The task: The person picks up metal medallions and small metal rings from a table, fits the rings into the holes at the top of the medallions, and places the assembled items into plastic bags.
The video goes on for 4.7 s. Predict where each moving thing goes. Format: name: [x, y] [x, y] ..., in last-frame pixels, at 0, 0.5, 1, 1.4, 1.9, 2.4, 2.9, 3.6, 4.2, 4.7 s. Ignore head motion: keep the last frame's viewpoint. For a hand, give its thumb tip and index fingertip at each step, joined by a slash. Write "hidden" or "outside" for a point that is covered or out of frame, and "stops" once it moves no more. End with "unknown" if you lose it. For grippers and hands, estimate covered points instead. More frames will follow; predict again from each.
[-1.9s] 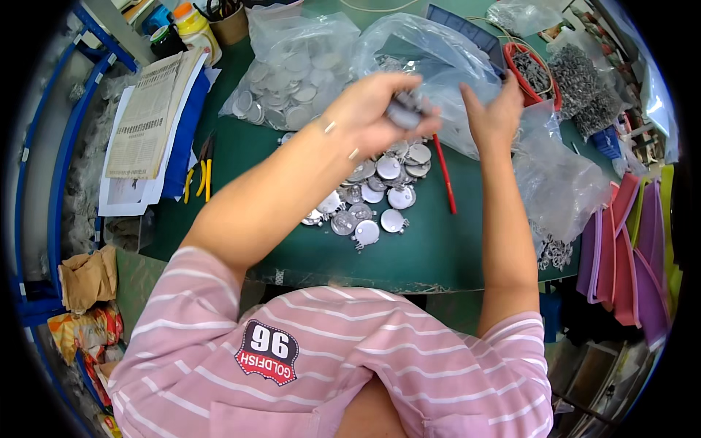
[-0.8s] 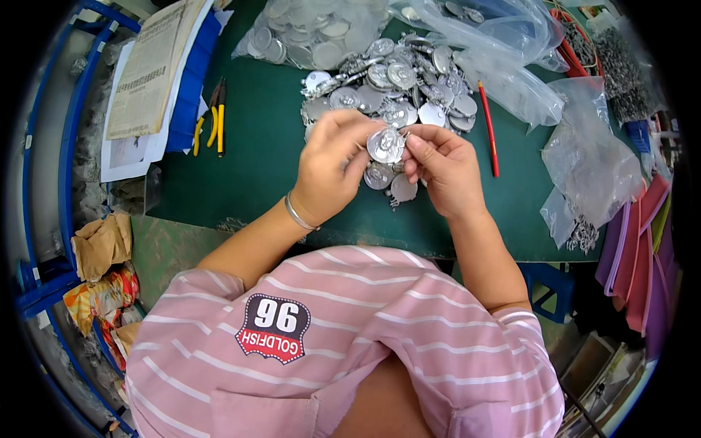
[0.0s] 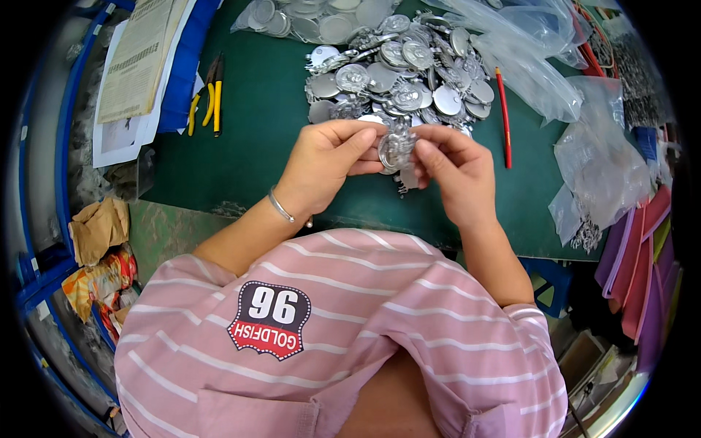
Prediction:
silver medallion: [395, 151] [332, 149] [349, 167] [357, 177] [357, 177] [357, 176] hidden hidden hidden hidden
silver medallion: [352, 78] [345, 77] [374, 142] [382, 151] [384, 154] [386, 153] [358, 166] [352, 164] [354, 170] [358, 170]
silver medallion: hidden hidden [409, 96] [409, 96] [409, 96] [409, 96] [410, 98] [387, 129] [386, 146] [372, 151]
left hand: [370, 129]/[382, 133] [280, 103]/[347, 118] [359, 140]/[370, 139] [368, 151]/[374, 146] [362, 141]/[378, 148] [365, 142]/[379, 145] [363, 140]/[375, 143] [359, 143]/[365, 139] [360, 138]/[370, 139] [335, 115]/[380, 128]
right hand: [421, 144]/[410, 133] [368, 90]/[356, 77] [400, 153]/[396, 119] [409, 149]/[415, 120] [410, 150]/[411, 128] [411, 151]/[416, 126] [414, 116]/[418, 96] [394, 135]/[400, 114] [409, 149]/[398, 142] [414, 138]/[409, 122]

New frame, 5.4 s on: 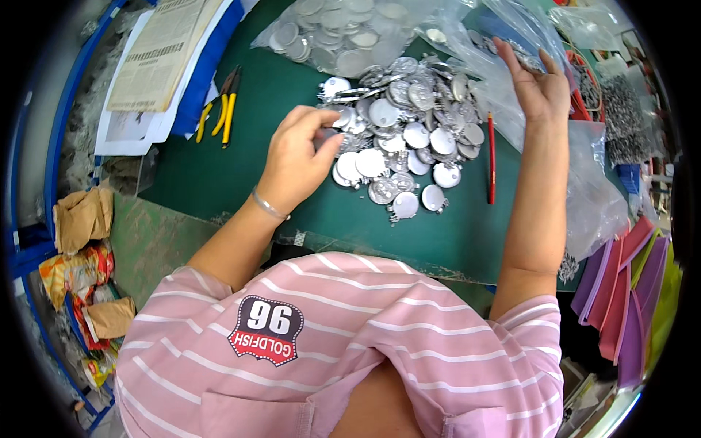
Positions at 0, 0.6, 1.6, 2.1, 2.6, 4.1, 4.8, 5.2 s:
silver medallion: [328, 139] [356, 150] [353, 181] [339, 174] [344, 193] hidden [333, 237] [298, 197]
silver medallion: hidden hidden [403, 203] [386, 192] [374, 190] hidden [312, 212] [310, 193]
silver medallion: hidden hidden hidden hidden hidden [407, 185] [433, 176] [473, 190]
left hand: [342, 139]/[336, 117] [364, 158]/[358, 144] [322, 129]/[375, 156] [369, 179]/[369, 175] [359, 169]/[364, 173] [327, 241]/[333, 216] [327, 228]/[330, 212] [291, 156]/[309, 169]
right hand: [538, 51]/[514, 40] [396, 174]/[393, 158] [399, 185]/[401, 166] [401, 178]/[393, 176] [405, 183]/[393, 175] [395, 201]/[400, 171] [422, 191]/[419, 154] [450, 194]/[452, 188]

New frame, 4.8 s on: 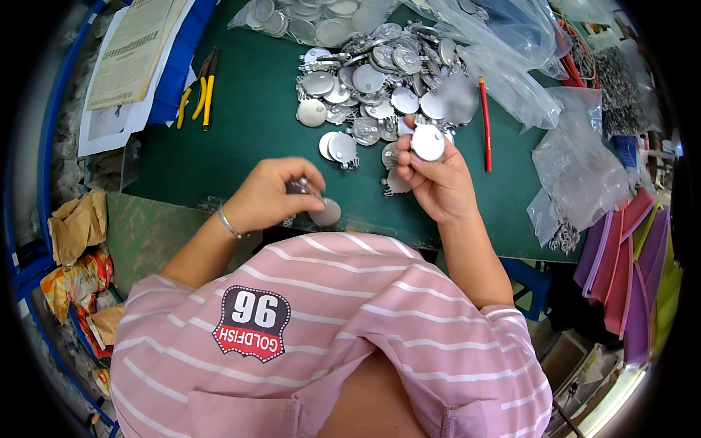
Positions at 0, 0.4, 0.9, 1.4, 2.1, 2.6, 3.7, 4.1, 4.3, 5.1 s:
silver medallion: [324, 212] [283, 172] [318, 185] [342, 169] [329, 163] [387, 206] hidden hidden hidden hidden
silver medallion: [300, 188] [295, 167] hidden hidden hidden hidden hidden hidden hidden hidden
silver medallion: [427, 142] [471, 156] [415, 189] [417, 179] [457, 187] hidden hidden hidden hidden hidden
silver medallion: [399, 180] [399, 180] [396, 171] [389, 167] [472, 164] [436, 157] hidden hidden hidden hidden
left hand: [317, 204]/[319, 186] [273, 129]/[293, 141] [338, 164]/[339, 161] [373, 170]/[373, 167] [364, 169]/[364, 168] [400, 148]/[424, 177] [419, 132]/[420, 119] [388, 170]/[399, 151] [380, 168]/[396, 146] [375, 125]/[390, 133]
right hand: [416, 159]/[410, 121] [446, 161]/[447, 154] [409, 178]/[411, 169] [407, 162]/[400, 157] [485, 154]/[464, 165] [420, 153]/[416, 142] [439, 146]/[445, 134] [449, 157]/[448, 153] [455, 156]/[445, 155] [455, 159]/[443, 153]

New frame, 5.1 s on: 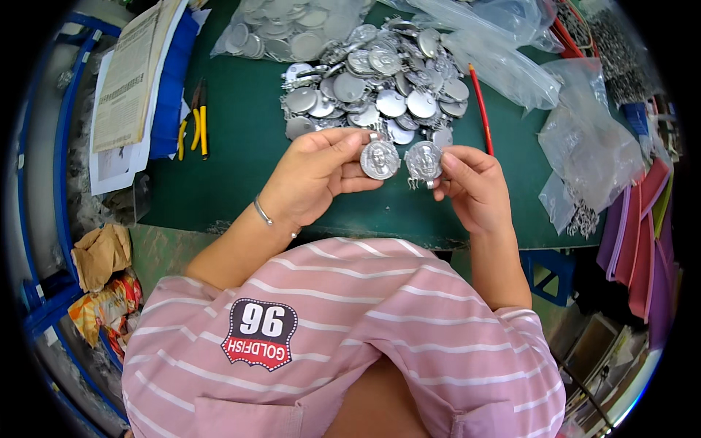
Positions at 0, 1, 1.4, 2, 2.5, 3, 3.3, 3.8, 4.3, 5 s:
silver medallion: [424, 161] hidden hidden [414, 159] [412, 160] [422, 158] [422, 164] [423, 175] [421, 176] [416, 196]
silver medallion: [379, 160] [262, 140] [276, 150] [296, 165] [297, 167] [297, 168] [296, 171] [295, 176] [295, 175] [311, 203]
silver medallion: [333, 160] [333, 160] [327, 160] [342, 163] [344, 164] [346, 166] [346, 168] [349, 177] [349, 177] [343, 183]
silver medallion: hidden hidden [372, 158] [373, 165] [376, 164] [387, 162] [385, 169] [383, 167] [382, 168] [425, 176]
left hand: [357, 135]/[377, 140] [298, 136]/[296, 126] [328, 172]/[327, 148] [328, 159]/[337, 154] [328, 161]/[340, 155] [328, 162]/[341, 156] [329, 164]/[341, 158] [329, 172]/[341, 165] [329, 174]/[340, 165] [331, 176]/[359, 162]
right hand: [448, 157]/[436, 152] [350, 176]/[350, 157] [384, 160]/[387, 154] [390, 166]/[388, 146] [391, 161]/[392, 141] [395, 159]/[400, 141] [397, 163]/[399, 151] [406, 165]/[403, 151] [405, 167]/[402, 153] [417, 177]/[397, 139]

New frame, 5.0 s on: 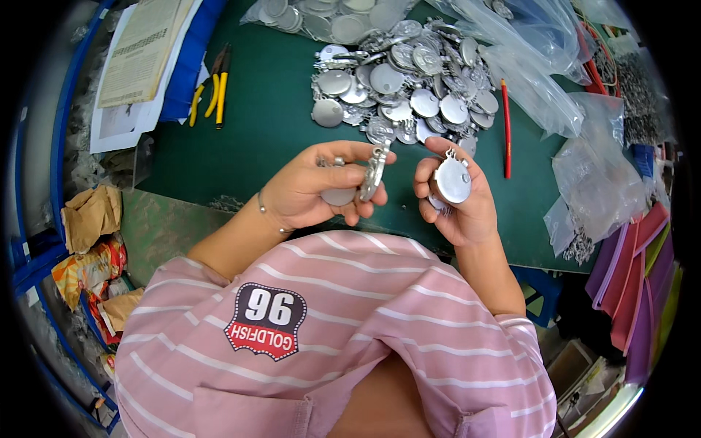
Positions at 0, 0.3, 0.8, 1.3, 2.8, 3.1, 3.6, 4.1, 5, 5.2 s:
silver medallion: [372, 175] [357, 174] [344, 168] [350, 132] [355, 130] [357, 158] [360, 165] [363, 170] [492, 88] [546, 30]
silver medallion: [452, 182] [436, 181] [453, 199] [439, 144] [433, 187] [435, 187] [450, 172] [436, 165] [487, 125] hidden
silver medallion: hidden hidden [383, 133] [384, 132] [405, 142] [407, 147] [393, 144] [396, 154] hidden hidden
left hand: [361, 166]/[387, 156] [363, 177]/[395, 152] [344, 163]/[365, 144] [378, 142]/[377, 124] [390, 133]/[391, 127] [384, 129]/[390, 129] [360, 108]/[399, 126] [362, 112]/[401, 129] [387, 110]/[404, 95] [375, 122]/[379, 107]
right hand: [446, 182]/[430, 140] [443, 206]/[419, 138] [446, 177]/[434, 153] [504, 111]/[435, 97] [423, 160]/[414, 150] [429, 154]/[416, 148] [444, 141]/[437, 134] [411, 156]/[411, 145] [502, 77]/[491, 67] [555, 22]/[536, 12]

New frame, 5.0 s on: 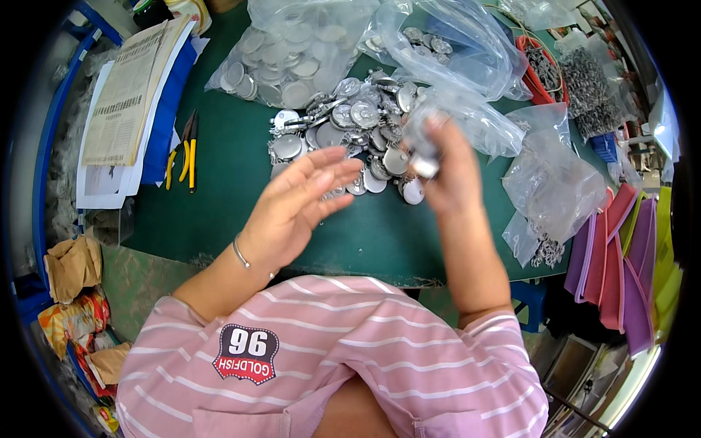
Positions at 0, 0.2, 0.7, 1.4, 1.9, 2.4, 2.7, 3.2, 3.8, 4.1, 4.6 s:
silver medallion: [425, 131] [479, 58] hidden hidden hidden hidden hidden hidden hidden hidden hidden
silver medallion: hidden [326, 196] [330, 190] [325, 198] [331, 200] [328, 204] [331, 203] [331, 190] [316, 206] [310, 211] hidden
silver medallion: hidden hidden hidden [361, 197] [363, 197] [372, 184] [370, 184] [440, 173] [417, 202] [414, 204] [435, 180]
silver medallion: hidden hidden hidden hidden hidden hidden hidden hidden [393, 179] [399, 181] [400, 165]
left hand: [326, 174]/[344, 153] [323, 180]/[326, 166] [325, 202]/[315, 185] [272, 159]/[331, 175] [269, 156]/[334, 177] [290, 170]/[317, 176] [324, 207]/[324, 185] [334, 191]/[329, 184] [314, 172]/[338, 174] [315, 170]/[342, 181] [368, 197]/[374, 171]
right hand: [433, 119]/[424, 110] [487, 48]/[468, 42] [359, 174]/[370, 164] [368, 208]/[368, 184] [365, 204]/[367, 181] [392, 177]/[379, 176] [392, 179]/[378, 173] [408, 170]/[417, 155] [408, 174]/[402, 169] [410, 188]/[404, 169] [409, 182]/[417, 163]

